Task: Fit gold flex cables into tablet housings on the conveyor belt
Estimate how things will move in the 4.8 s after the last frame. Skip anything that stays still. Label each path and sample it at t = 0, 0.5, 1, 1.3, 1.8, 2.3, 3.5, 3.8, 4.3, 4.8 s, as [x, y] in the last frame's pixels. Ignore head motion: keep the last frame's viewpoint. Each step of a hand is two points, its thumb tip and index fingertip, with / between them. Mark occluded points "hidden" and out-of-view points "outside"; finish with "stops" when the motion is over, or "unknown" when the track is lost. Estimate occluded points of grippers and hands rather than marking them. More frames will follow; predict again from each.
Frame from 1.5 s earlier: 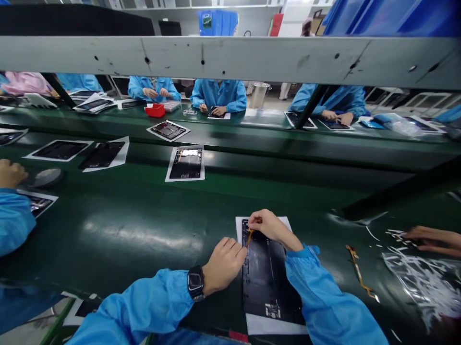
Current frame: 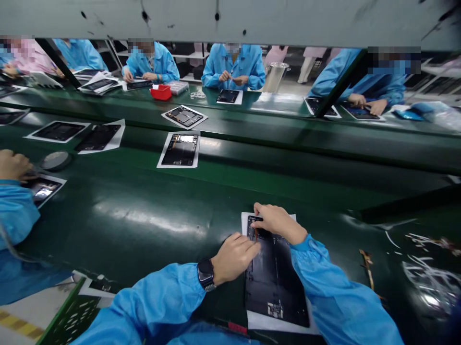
left hand: [256, 251]/[259, 247] [256, 254]/[258, 252] [255, 255]/[258, 253] [255, 256]/[258, 253] [260, 256]/[261, 245] [250, 262]/[259, 251] [249, 276]/[253, 239] stops
right hand: [254, 223]/[256, 215] [255, 222]/[259, 215] [255, 221]/[260, 214] [255, 221]/[260, 214] [261, 216]/[262, 214] [275, 240]/[275, 244] [258, 259]/[252, 257] [260, 260]/[255, 256] [260, 262]/[249, 259] [265, 261]/[256, 259]

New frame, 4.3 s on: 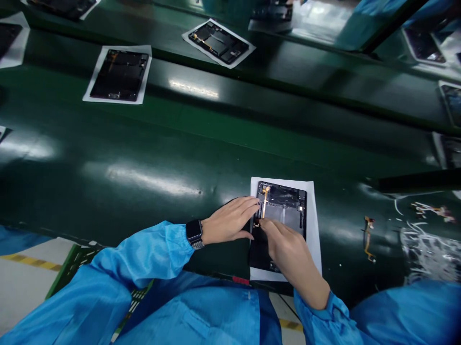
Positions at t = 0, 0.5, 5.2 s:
left hand: [255, 240]/[266, 207] [255, 240]/[265, 207] [236, 122]/[230, 121]

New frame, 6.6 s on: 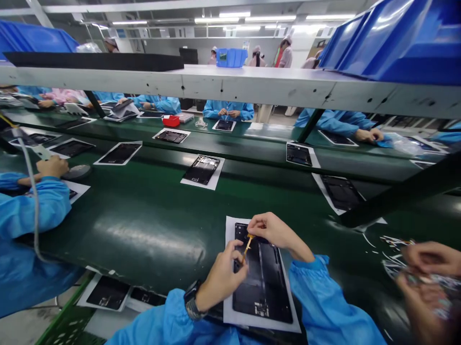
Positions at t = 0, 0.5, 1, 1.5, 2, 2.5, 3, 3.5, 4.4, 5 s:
gold flex cable: [247, 247] [242, 238] stops
left hand: [246, 268]/[246, 247] [241, 251]/[243, 251] [242, 251]/[244, 253] [243, 252]/[246, 252] [242, 252]/[247, 250] [243, 258]/[246, 256] [243, 259]/[246, 255] [247, 262]/[247, 255] [237, 253]/[243, 228] [236, 263]/[240, 229]
right hand: [247, 231]/[249, 234] [240, 229]/[240, 226] [241, 230]/[241, 224] [240, 232]/[242, 222] [240, 230]/[242, 222] [241, 230]/[243, 221] [241, 230]/[243, 221] [250, 221]/[245, 220] [250, 258]/[244, 261] [247, 261]/[238, 258]

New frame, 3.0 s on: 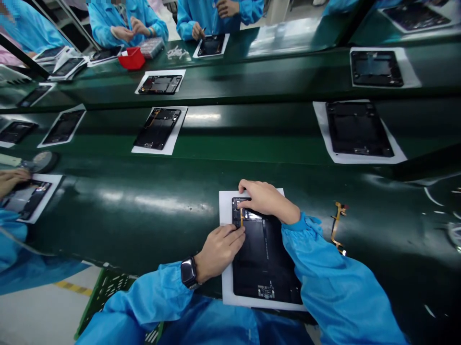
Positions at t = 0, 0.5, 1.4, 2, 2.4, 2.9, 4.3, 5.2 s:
black tablet housing on white sheet: [263, 251] [263, 251] [263, 251] [263, 251] [263, 251] [263, 251] [257, 258] [205, 127]
gold flex cable: [241, 218] [242, 225] [195, 244] [179, 238] [179, 239] [183, 238] [196, 292] hidden
left hand: [242, 242]/[246, 236] [246, 248]/[246, 238] [233, 238]/[239, 209] [234, 246]/[236, 209] [234, 246]/[236, 209] [235, 247]/[236, 209] [243, 215]/[240, 192] [216, 97]/[213, 91]
right hand: [240, 205]/[242, 193] [249, 195]/[243, 194] [250, 243]/[243, 246] [246, 247]/[236, 243] [246, 248]/[235, 244] [244, 249]/[234, 246] [331, 234]/[326, 229] [343, 201]/[341, 207]

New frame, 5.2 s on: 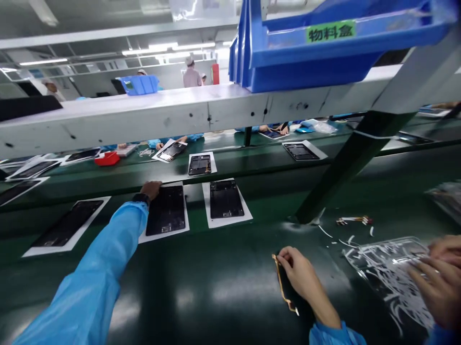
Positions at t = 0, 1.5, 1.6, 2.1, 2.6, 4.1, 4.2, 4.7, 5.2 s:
black tablet housing on white sheet: [166, 210] [118, 232] stops
black tablet housing on white sheet: [225, 199] [232, 327] [229, 332] stops
gold flex cable: [281, 284] [253, 343] outside [213, 295] [213, 282] [212, 285] stops
left hand: [174, 187]/[172, 183] outside outside [198, 328]/[205, 314] [204, 307]/[208, 303] [206, 321]/[211, 310] [206, 321]/[211, 312] [208, 322]/[211, 311] [203, 325]/[210, 311]
right hand: [278, 253]/[281, 258] [259, 337]/[256, 325] outside/[240, 340] [207, 279]/[212, 279] [208, 267]/[208, 266] [209, 270]/[213, 258] [209, 270]/[213, 258] [209, 270]/[213, 258] [216, 265]/[209, 273]

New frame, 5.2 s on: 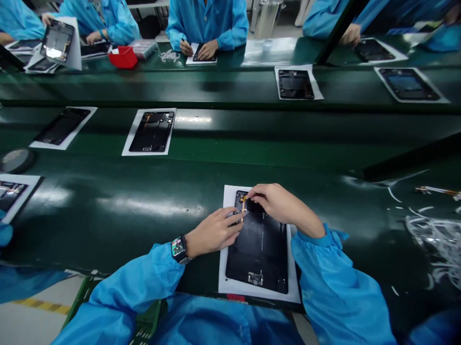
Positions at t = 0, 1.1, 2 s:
left hand: [238, 234]/[244, 226] [232, 237]/[240, 217] [233, 236]/[239, 218]
right hand: [256, 195]/[248, 200] [239, 230]/[239, 232] [234, 230]/[235, 232]

